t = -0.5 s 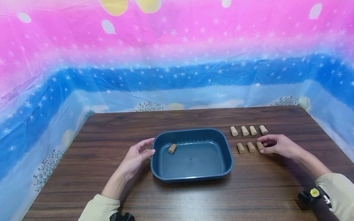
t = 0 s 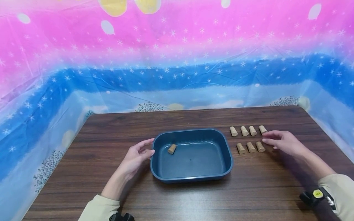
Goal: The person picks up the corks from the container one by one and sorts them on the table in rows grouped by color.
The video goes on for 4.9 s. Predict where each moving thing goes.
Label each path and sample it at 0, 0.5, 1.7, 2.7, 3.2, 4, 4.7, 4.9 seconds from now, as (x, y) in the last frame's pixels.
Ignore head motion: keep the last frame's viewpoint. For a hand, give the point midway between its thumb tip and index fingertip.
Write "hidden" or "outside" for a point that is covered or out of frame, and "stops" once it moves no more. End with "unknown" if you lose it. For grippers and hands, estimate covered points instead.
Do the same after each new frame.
dark brown cork: (172, 149) (172, 149) (172, 149) (172, 148) (172, 149) (175, 145) (205, 140) (212, 138)
right hand: (254, 136) (240, 129) (186, 136) (168, 146) (167, 147) (170, 143) (199, 139) (207, 137)

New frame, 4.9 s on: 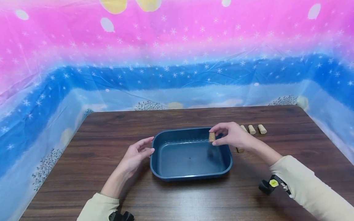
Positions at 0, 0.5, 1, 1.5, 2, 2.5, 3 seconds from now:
dark brown cork: (212, 137) (230, 133) (250, 131) (264, 135) (270, 142) stops
right hand: (207, 136) (223, 132) (244, 129) (256, 132) (262, 139) (262, 140) (262, 142)

